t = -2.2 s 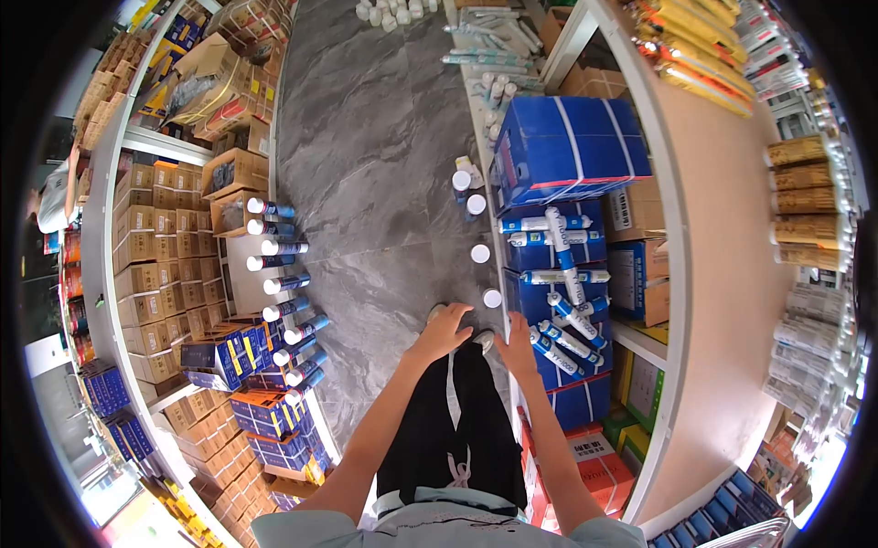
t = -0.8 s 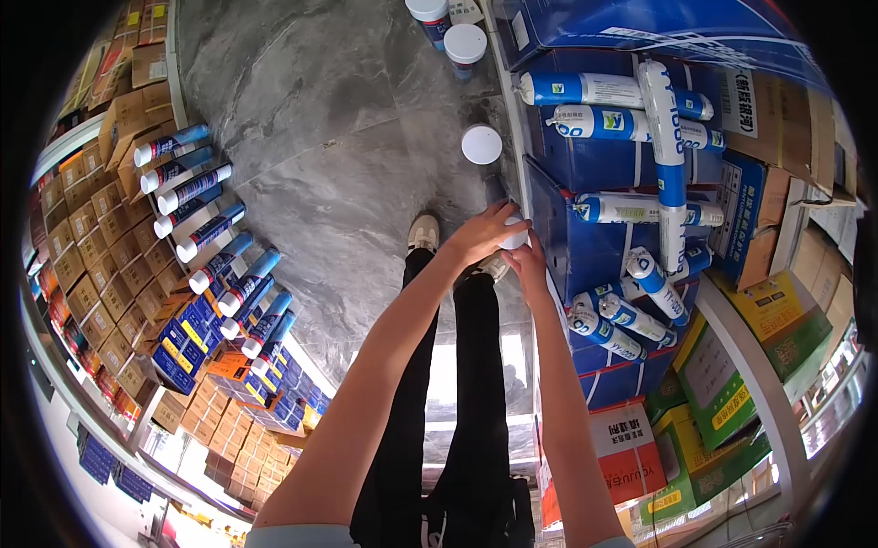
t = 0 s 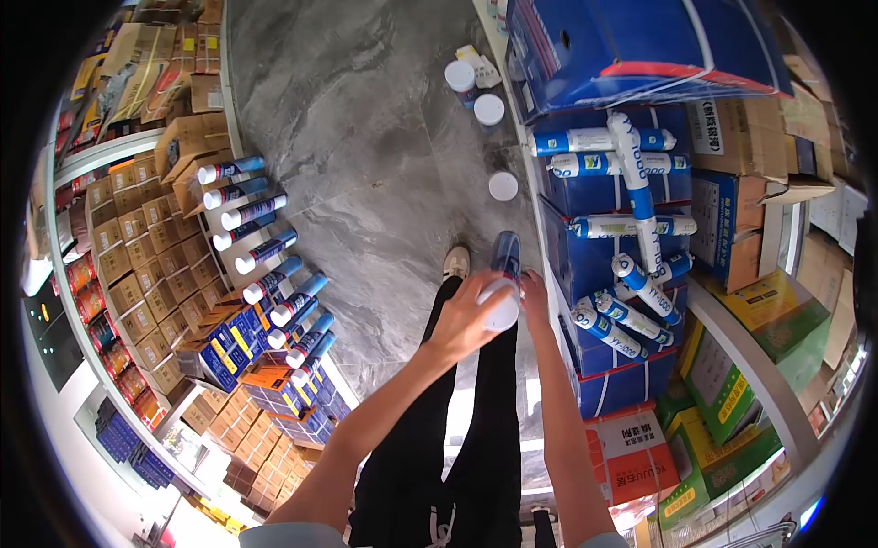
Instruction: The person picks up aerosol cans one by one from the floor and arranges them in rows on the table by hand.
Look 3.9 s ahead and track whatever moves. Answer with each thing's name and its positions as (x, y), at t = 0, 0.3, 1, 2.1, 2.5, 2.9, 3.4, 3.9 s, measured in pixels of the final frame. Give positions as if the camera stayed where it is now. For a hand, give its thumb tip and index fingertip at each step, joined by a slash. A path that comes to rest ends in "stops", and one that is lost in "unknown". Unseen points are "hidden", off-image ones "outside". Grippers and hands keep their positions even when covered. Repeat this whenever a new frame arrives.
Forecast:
blue aerosol can with white cap: (503, 278) (515, 334) (562, 534) outside outside hidden hidden hidden
left hand: (501, 318)/(509, 288) (509, 408)/(507, 380) unknown
right hand: (523, 278)/(526, 269) (552, 277)/(537, 269) (621, 443)/(593, 414) outside outside outside outside outside

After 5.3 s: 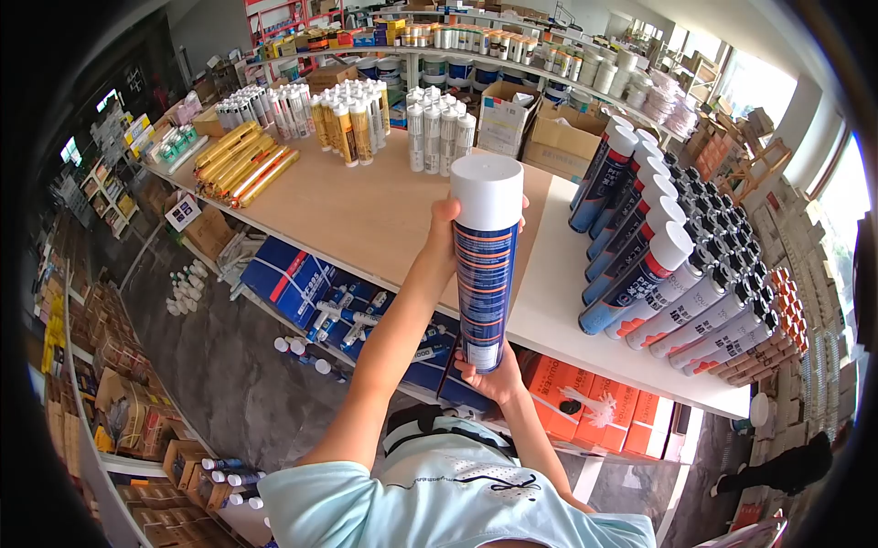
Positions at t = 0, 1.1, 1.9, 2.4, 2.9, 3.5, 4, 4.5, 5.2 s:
blue aerosol can with white cap: (484, 267) (542, 238) (589, 207) (603, 194) stops
left hand: (443, 197)/(520, 179) (540, 282)/(545, 217) (591, 236)/(581, 211) (602, 218)/(591, 195) (603, 224)/(591, 196) (581, 248)/(573, 222) stops
right hand: (496, 329)/(465, 337) (556, 318)/(510, 307) (555, 323)/(542, 320) (560, 327)/(547, 320) (553, 321)/(535, 314) (535, 316)/(540, 312) (534, 318)/(536, 313) (538, 324)/(539, 321) (541, 326)/(541, 321)

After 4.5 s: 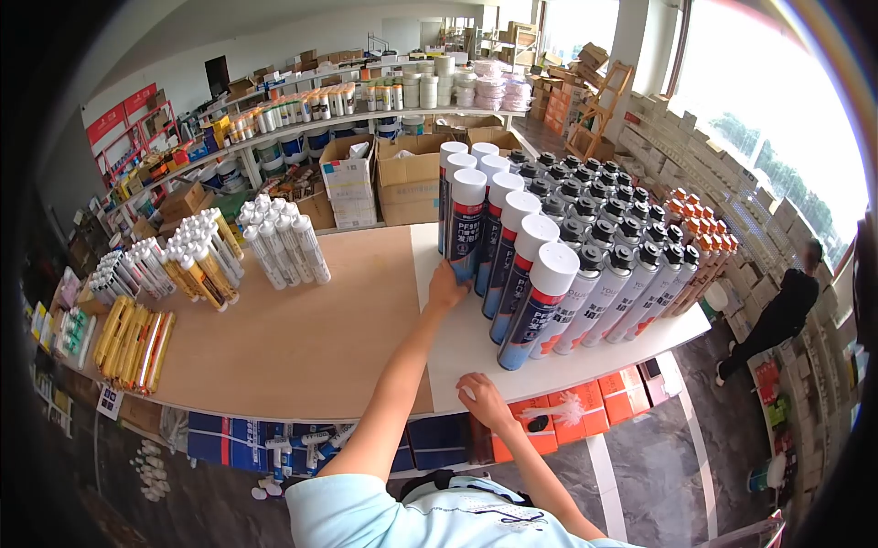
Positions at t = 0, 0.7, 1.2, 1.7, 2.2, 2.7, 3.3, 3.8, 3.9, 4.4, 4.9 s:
left hand: (469, 284)/(448, 262) (469, 288)/(450, 266) (461, 325)/(441, 300) (404, 393)/(388, 368) (364, 477)/(330, 459) (300, 527)/(265, 518) (264, 543)/(243, 537) (292, 530)/(275, 525) (297, 526)/(281, 521) (303, 505)/(284, 495) (317, 499)/(304, 488)
right hand: (461, 392)/(461, 387) (466, 391)/(463, 387) (467, 391)/(462, 386) (466, 390)/(462, 384) (404, 457)/(390, 433) (309, 517)/(289, 498) (281, 536)/(265, 520) (299, 520)/(288, 508) (304, 517)/(294, 506) (322, 502)/(319, 495) (339, 507)/(338, 504)

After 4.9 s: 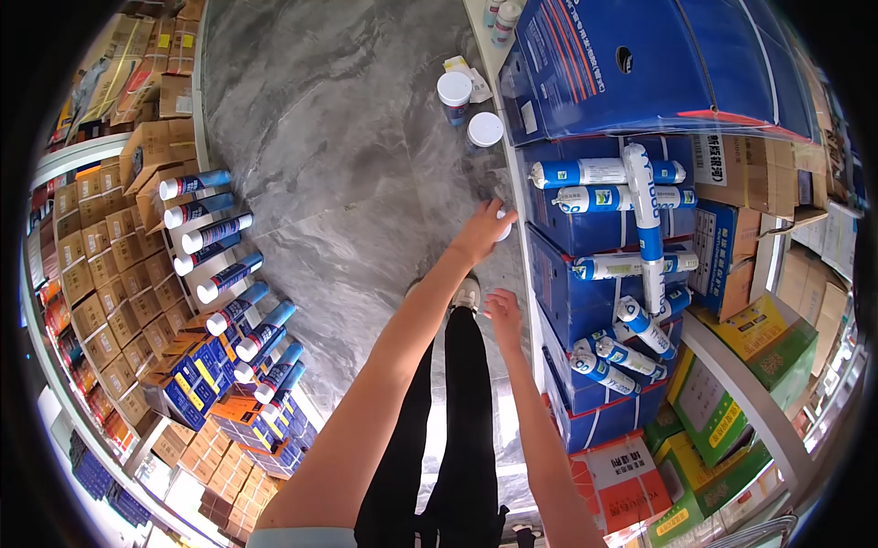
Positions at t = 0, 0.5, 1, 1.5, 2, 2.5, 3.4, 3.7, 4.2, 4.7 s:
blue aerosol can with white cap: (501, 223) (479, 250) (402, 511) outside hidden hidden hidden hidden hidden hidden
left hand: (495, 243)/(516, 214) (479, 280)/(488, 250) (377, 533)/(338, 543) unknown
right hand: (490, 301)/(494, 291) (520, 295)/(521, 288) (554, 300)/(523, 295) (611, 454)/(556, 434) unknown

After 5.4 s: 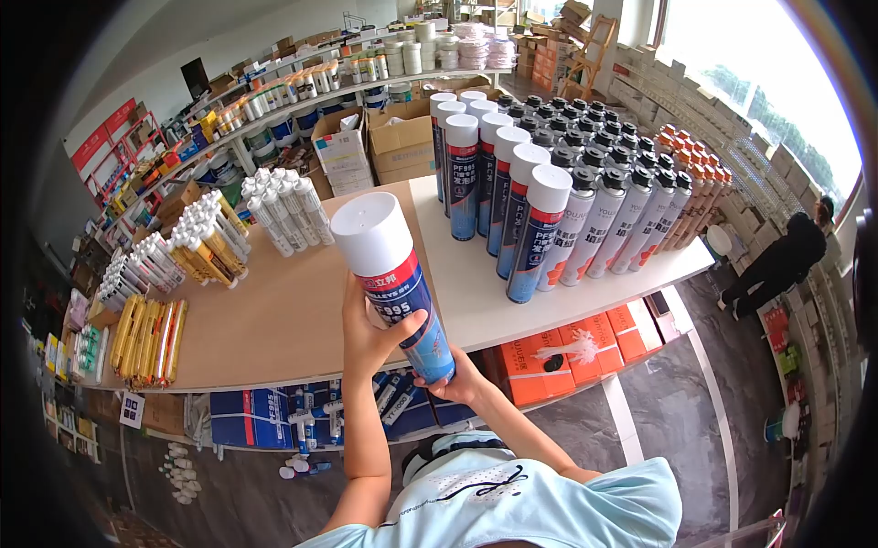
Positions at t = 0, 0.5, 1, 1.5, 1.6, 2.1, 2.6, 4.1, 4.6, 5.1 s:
blue aerosol can with white cap: (402, 295) (424, 271) (461, 208) (473, 207) (472, 206) (470, 206) (472, 204) stops
left hand: (424, 313)/(389, 266) (443, 291)/(429, 271) (479, 226)/(453, 203) (488, 223)/(463, 202) (488, 225)/(463, 203) (482, 245)/(457, 211) (477, 267)/(456, 242) (479, 254)/(461, 229) (478, 253)/(458, 231) (470, 275)/(446, 250)
right hand: (440, 336)/(412, 356) (455, 330)/(427, 343) (486, 303)/(465, 310) (488, 306)/(466, 310) (485, 305)/(463, 309) (488, 287)/(467, 289) (503, 260)/(477, 267) (493, 257)/(474, 259) (489, 258)/(474, 258) (480, 274)/(470, 270)

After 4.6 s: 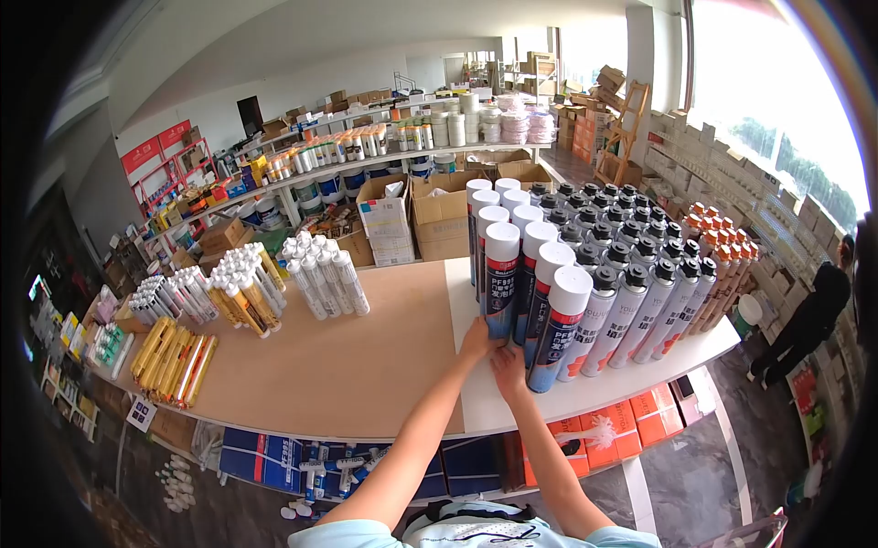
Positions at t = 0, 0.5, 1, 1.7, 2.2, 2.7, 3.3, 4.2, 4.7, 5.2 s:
blue aerosol can with white cap: (312, 511) (312, 511) (312, 511) (312, 511) (312, 511) (312, 511) (312, 511) (317, 510) (321, 522) (304, 532)
left hand: (504, 340)/(486, 317) (492, 362)/(472, 336) (401, 429)/(372, 409) (300, 524)/(270, 518) outside/(234, 545) (273, 547)/(256, 543) (304, 527)/(287, 523) (315, 514)/(303, 506) (305, 527)/(291, 520) (264, 544)/(243, 534)
right hand: (513, 346)/(500, 344) (502, 361)/(495, 356) (432, 404)/(434, 377) (316, 503)/(302, 477) (266, 528)/(253, 509) (287, 528)/(278, 513) (312, 522)/(302, 510) (315, 518)/(310, 512) (330, 529)/(329, 522) (315, 530)/(316, 531)

